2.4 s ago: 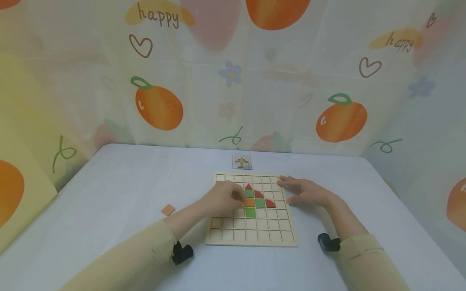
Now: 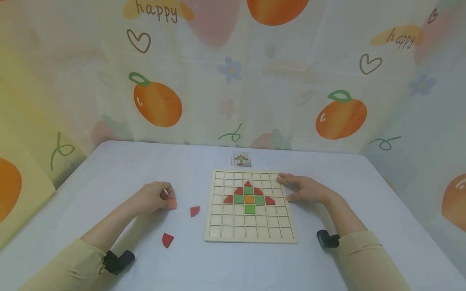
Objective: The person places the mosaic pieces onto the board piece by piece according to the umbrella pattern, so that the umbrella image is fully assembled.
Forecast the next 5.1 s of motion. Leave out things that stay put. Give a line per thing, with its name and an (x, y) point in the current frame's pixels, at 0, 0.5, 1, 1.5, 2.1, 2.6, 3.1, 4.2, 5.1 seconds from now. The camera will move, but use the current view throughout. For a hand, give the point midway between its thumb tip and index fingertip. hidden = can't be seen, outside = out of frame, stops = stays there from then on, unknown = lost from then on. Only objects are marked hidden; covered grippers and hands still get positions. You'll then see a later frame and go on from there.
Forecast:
orange square mosaic tile: (172, 204) (185, 197) (208, 201) (233, 209) (251, 216) (252, 220) stops
left hand: (170, 203) (182, 195) (206, 200) (231, 207) (248, 215) (249, 217) (248, 217) (193, 198) (191, 211)

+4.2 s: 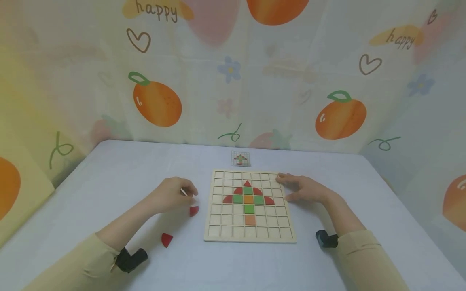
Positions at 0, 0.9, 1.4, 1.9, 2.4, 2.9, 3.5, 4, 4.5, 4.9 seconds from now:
red quarter-circle mosaic tile: (194, 211) (195, 209) (196, 209) (202, 209) (231, 217) (250, 231) stops
left hand: (192, 198) (190, 210) (192, 210) (204, 205) (230, 212) (248, 226) (250, 228) (246, 228) (244, 227) (227, 214)

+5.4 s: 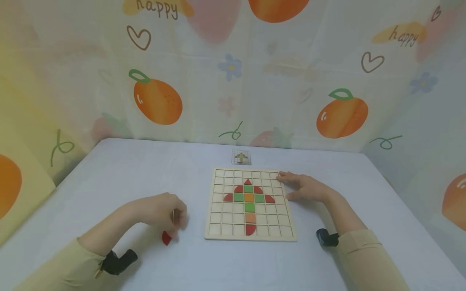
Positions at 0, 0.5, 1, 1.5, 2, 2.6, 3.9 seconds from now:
red quarter-circle mosaic tile: (167, 238) (169, 238) (176, 229) (189, 222) (213, 218) (239, 226) (240, 229)
left hand: (177, 231) (165, 238) (173, 230) (186, 221) (209, 216) (236, 222) (237, 223)

